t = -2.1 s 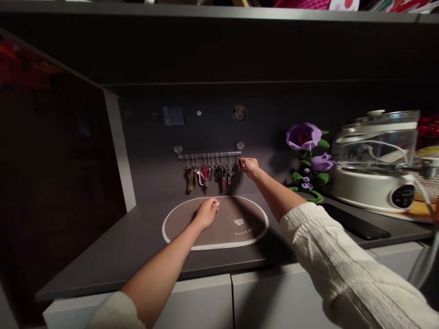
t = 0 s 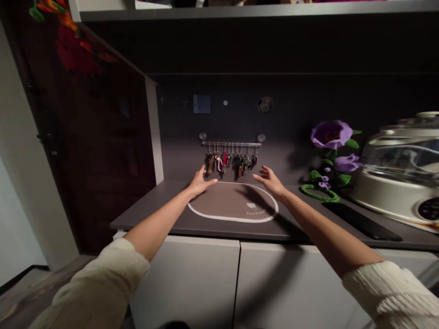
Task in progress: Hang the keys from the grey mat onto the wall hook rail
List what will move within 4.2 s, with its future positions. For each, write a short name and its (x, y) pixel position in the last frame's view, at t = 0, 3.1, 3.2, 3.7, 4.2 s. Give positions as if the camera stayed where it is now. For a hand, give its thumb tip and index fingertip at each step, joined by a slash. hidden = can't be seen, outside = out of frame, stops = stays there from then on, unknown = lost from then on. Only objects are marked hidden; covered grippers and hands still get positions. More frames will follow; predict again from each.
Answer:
keys with brown fob: (210, 164) (205, 192) (202, 195) (192, 197) hidden
keys with pink loop strap: (219, 164) (218, 189) (218, 189) (203, 190) (203, 190)
keys with red clip: (225, 161) (213, 193) stops
small silver key bunch: (229, 162) (217, 199) stops
keys with black car fob: (237, 165) hidden (236, 192) stops
keys with red tag: (254, 162) hidden (249, 189) (254, 194) (254, 194)
left hand: (217, 179)/(205, 165) (209, 180)/(209, 180) (207, 180)/(206, 182) (205, 181)/(203, 182) (214, 167)/(209, 185)

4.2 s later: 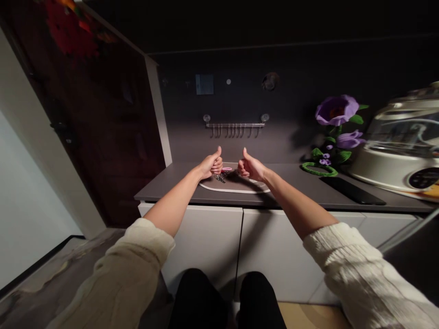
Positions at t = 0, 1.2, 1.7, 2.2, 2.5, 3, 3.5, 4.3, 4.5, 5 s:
keys with brown fob: hidden hidden hidden hidden hidden (209, 167) (208, 166) (212, 157) (213, 149) (210, 142)
left hand: (220, 147)/(216, 163) (210, 153)/(209, 157) (209, 162)/(211, 161) (207, 167)/(209, 168) (208, 164)/(209, 165) (211, 158)/(213, 158) (212, 155)/(212, 155) (206, 153)/(208, 154) (204, 153)/(207, 156) (201, 153)/(203, 156)
right hand: (244, 148)/(242, 167) (223, 153)/(225, 154) (217, 160)/(216, 158) (217, 165)/(215, 165) (217, 165)/(215, 165) (215, 163)/(213, 163) (215, 157)/(214, 158) (218, 145)/(219, 147) (218, 138)/(219, 139) (217, 132)/(216, 132)

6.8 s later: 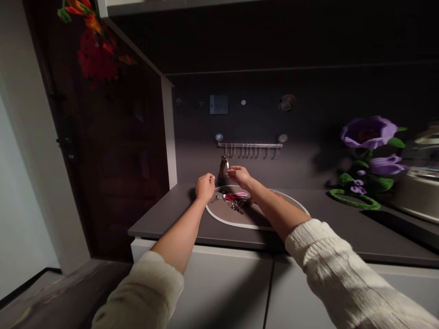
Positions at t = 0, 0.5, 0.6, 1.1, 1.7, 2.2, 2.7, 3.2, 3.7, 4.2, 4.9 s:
keys with pink loop strap: (240, 195) (240, 195) (240, 195) (240, 195) (230, 195) (230, 189) (230, 189) (232, 190) (233, 190) (234, 186) (231, 163)
left hand: (213, 177)/(215, 178) (219, 186)/(220, 187) (219, 190)/(220, 190) (221, 197)/(221, 197) (222, 187)/(222, 187) (225, 180)/(223, 181) (226, 180)/(225, 181) (225, 181)/(224, 182) (228, 184)/(228, 184) (219, 181)/(221, 186) (216, 182)/(218, 187)
right hand: (228, 172)/(229, 168) (232, 183)/(231, 181) (232, 186)/(230, 184) (230, 192)/(227, 191) (229, 191)/(226, 191) (227, 186)/(226, 185) (229, 186)/(228, 187) (232, 180)/(231, 182) (234, 178)/(235, 180) (237, 174)/(239, 176) (234, 152)/(234, 153)

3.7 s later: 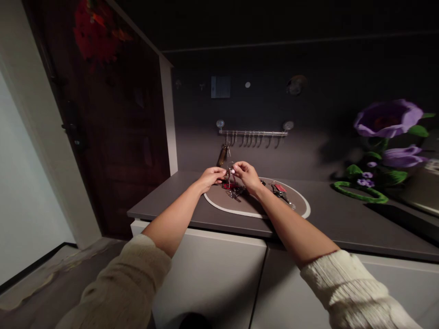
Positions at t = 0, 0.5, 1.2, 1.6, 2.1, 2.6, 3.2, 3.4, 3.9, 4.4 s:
keys with pink loop strap: (230, 176) (232, 172) (231, 150) (231, 150) (231, 152) (233, 153) stops
left hand: (227, 172)/(227, 172) (219, 169)/(220, 174) (216, 169)/(217, 175) (215, 169)/(217, 174) (215, 169)/(217, 173) (214, 170)/(216, 174) (215, 173)/(218, 175) (218, 176)/(221, 177) (219, 180)/(224, 181) (217, 180)/(219, 182)
right hand: (233, 166)/(234, 168) (237, 161)/(239, 164) (236, 139)/(235, 140) (236, 140)/(236, 140) (235, 142)/(235, 142) (233, 142)/(234, 146) (235, 153)/(236, 153) (235, 164)/(235, 162) (233, 178)/(231, 178) (232, 181)/(230, 181)

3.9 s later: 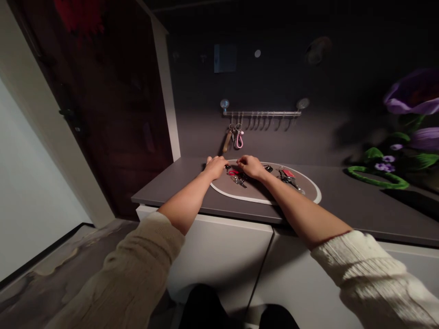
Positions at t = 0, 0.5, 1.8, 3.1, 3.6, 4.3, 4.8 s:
small dark key bunch: (228, 167) (226, 168) (233, 164) (247, 149) (246, 128) (242, 129) (243, 131)
left hand: (224, 166)/(229, 167) (222, 166)/(224, 168) (231, 157)/(232, 158) (231, 163)/(231, 166) stops
right hand: (239, 164)/(237, 164) (238, 166)/(235, 166) (234, 160)/(235, 161) (246, 143)/(249, 146) (248, 125)/(248, 125) (245, 125)/(244, 124) (245, 129)/(245, 128)

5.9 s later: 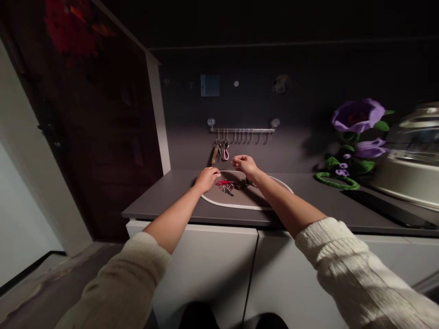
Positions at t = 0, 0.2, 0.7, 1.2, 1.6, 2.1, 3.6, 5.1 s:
keys with red clip: (224, 183) (224, 183) (224, 184) (222, 181) (220, 179) (222, 177) (230, 172) (235, 144)
left hand: (219, 174)/(221, 176) (221, 176)/(222, 178) (222, 184)/(222, 184) (222, 176)/(221, 177) (222, 170)/(220, 170) (224, 171)/(223, 166) (220, 167)/(218, 165) (222, 178)/(223, 181)
right hand: (234, 159)/(234, 160) (233, 167)/(234, 168) (232, 177)/(231, 179) (231, 177)/(230, 179) (230, 176)/(229, 178) (227, 174)/(223, 168) (228, 167)/(229, 171) (234, 138)/(234, 140)

